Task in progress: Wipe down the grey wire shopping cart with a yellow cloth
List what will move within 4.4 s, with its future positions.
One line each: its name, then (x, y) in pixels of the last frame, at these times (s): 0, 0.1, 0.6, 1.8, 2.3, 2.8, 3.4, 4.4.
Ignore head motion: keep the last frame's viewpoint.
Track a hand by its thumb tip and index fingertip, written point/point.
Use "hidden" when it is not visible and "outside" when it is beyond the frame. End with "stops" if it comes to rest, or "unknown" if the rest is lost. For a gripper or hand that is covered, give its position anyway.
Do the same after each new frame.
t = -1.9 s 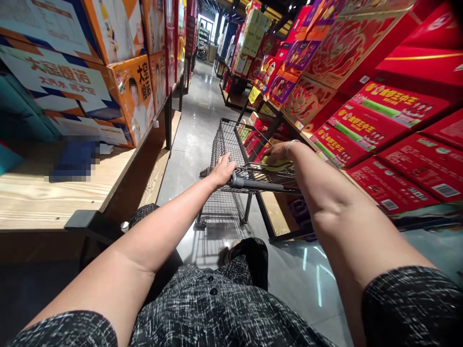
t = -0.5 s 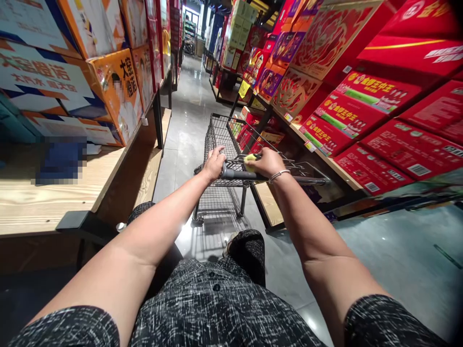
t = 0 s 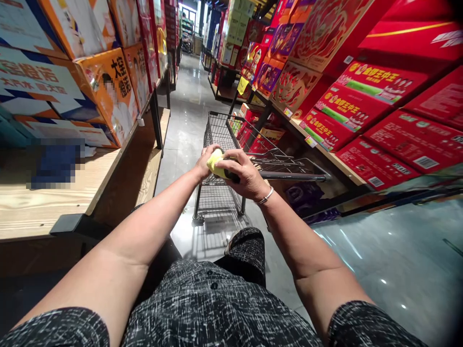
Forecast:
grey wire shopping cart: (239, 159) (240, 159) (238, 160) (232, 161) (220, 163) (218, 164) (223, 162) (245, 167)
yellow cloth: (217, 164) (224, 166) (303, 169) (239, 184) (295, 209) (281, 170) (273, 170) (237, 180)
left hand: (219, 158)/(221, 148) (217, 156)/(220, 149) (214, 154)/(220, 149) (196, 149)/(202, 154) (172, 139)/(169, 128) (212, 168)/(209, 166) (211, 174)/(208, 165) (213, 169)/(202, 182)
right hand: (224, 176)/(213, 167) (232, 177)/(223, 171) (309, 183)/(303, 171) (243, 194)/(235, 189) (296, 214)/(302, 205) (279, 176)/(279, 166) (268, 171)/(273, 166) (227, 189)/(239, 175)

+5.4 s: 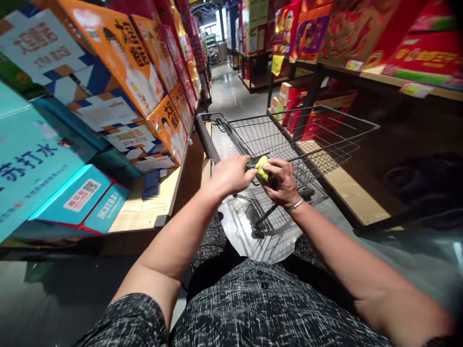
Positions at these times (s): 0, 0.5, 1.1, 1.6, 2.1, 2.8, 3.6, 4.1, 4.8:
grey wire shopping cart: (279, 159) (265, 157) (258, 157) (265, 161) (263, 171) (250, 167) (245, 158) (243, 154) (239, 148)
yellow cloth: (263, 168) (275, 147) (256, 149) (244, 153) (255, 167) (209, 125) (221, 126) (246, 172) (250, 154)
left hand: (255, 172)/(249, 164) (241, 167)/(234, 159) (220, 148)/(212, 146) (209, 147)/(191, 133) (223, 156)/(212, 143) (218, 157)/(205, 141) (218, 155)/(206, 139) (220, 155)/(217, 147) (222, 148)/(219, 146)
right hand: (264, 181)/(261, 167) (276, 157)/(274, 145) (254, 156)/(257, 145) (239, 154)/(244, 147) (254, 154)/(255, 158) (214, 135)/(209, 125) (226, 133)/(220, 130) (254, 174)/(246, 175) (255, 159)/(249, 154)

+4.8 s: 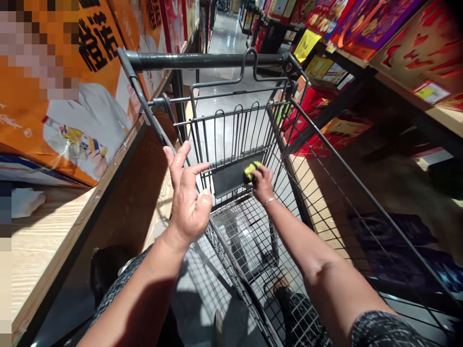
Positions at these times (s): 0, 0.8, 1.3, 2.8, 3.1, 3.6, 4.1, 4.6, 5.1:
grey wire shopping cart: (268, 202) (263, 206) (260, 208) (281, 233) (285, 233) (277, 223) (279, 228) (280, 227) (279, 232)
yellow cloth: (251, 171) (255, 191) (301, 120) (214, 217) (222, 196) (230, 226) (323, 152) (267, 223) (239, 254)
right hand: (255, 179)/(250, 170) (263, 195)/(257, 185) (299, 130)/(294, 124) (214, 212)/(213, 194) (224, 216)/(228, 188) (244, 236)/(233, 232) (304, 171)/(295, 167) (263, 236)/(254, 231) (247, 271)/(241, 261)

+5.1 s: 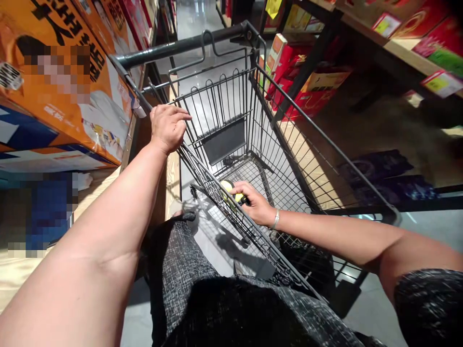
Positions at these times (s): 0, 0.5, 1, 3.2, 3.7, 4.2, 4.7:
grey wire shopping cart: (257, 173) (256, 173) (255, 169) (248, 167) (260, 167) stops
yellow cloth: (229, 191) (239, 206) (280, 170) (266, 213) (324, 158) (281, 202) hidden
left hand: (186, 118)/(193, 120) (184, 118)/(192, 119) (195, 106)/(199, 112) (230, 140)/(240, 122) (236, 135)/(236, 125) (244, 151)/(246, 147) (239, 162)/(251, 142)
right hand: (237, 201)/(231, 194) (241, 213)/(236, 214) (283, 179)/(276, 182) (277, 214)/(272, 213) (315, 171)/(313, 171) (295, 214)/(283, 205) unknown

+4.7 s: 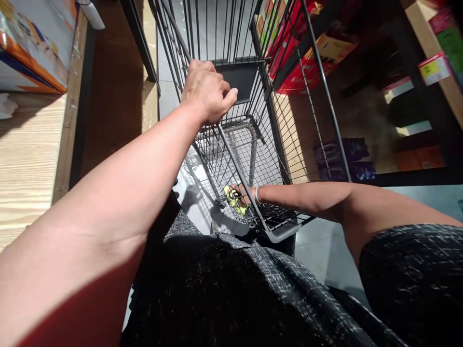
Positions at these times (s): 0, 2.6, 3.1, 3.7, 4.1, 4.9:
grey wire shopping cart: (253, 125) (263, 134) (257, 125) (266, 134) (286, 128) (339, 145)
yellow cloth: hidden (268, 204) (258, 206) (270, 185) (332, 162) (290, 36)
left hand: (236, 113)/(251, 93) (243, 83)/(221, 96) (234, 95)/(218, 111) (243, 100)/(222, 116) (297, 136)/(273, 133) (203, 123)/(200, 138)

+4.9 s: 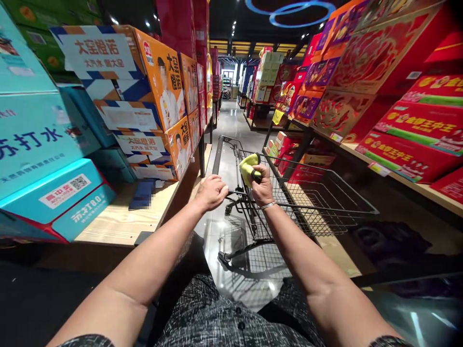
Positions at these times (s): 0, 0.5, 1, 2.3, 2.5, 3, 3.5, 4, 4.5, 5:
grey wire shopping cart: (282, 198) (287, 194) (290, 196) (293, 199) (294, 199) (287, 195) (281, 193) (281, 192) (282, 194) (286, 195)
yellow cloth: (249, 169) (245, 182) (236, 187) (255, 213) (236, 197) (230, 190) (236, 198) (230, 183) (263, 198) (268, 193)
left hand: (227, 188)/(226, 194) (242, 196)/(237, 196) (231, 197)/(236, 185) (223, 171)/(235, 176) (219, 170)/(232, 171) (216, 151)/(221, 151) (225, 168)/(222, 155) (223, 169)/(224, 156) (226, 169)/(226, 155) (239, 195)/(239, 189)
right hand: (248, 176)/(253, 170) (255, 173)/(249, 176) (242, 185)/(240, 179) (252, 220)/(244, 218) (231, 209)/(223, 206) (225, 199)/(219, 193) (233, 209)/(225, 206) (223, 198)/(215, 190) (262, 208)/(258, 198) (271, 201)/(265, 195)

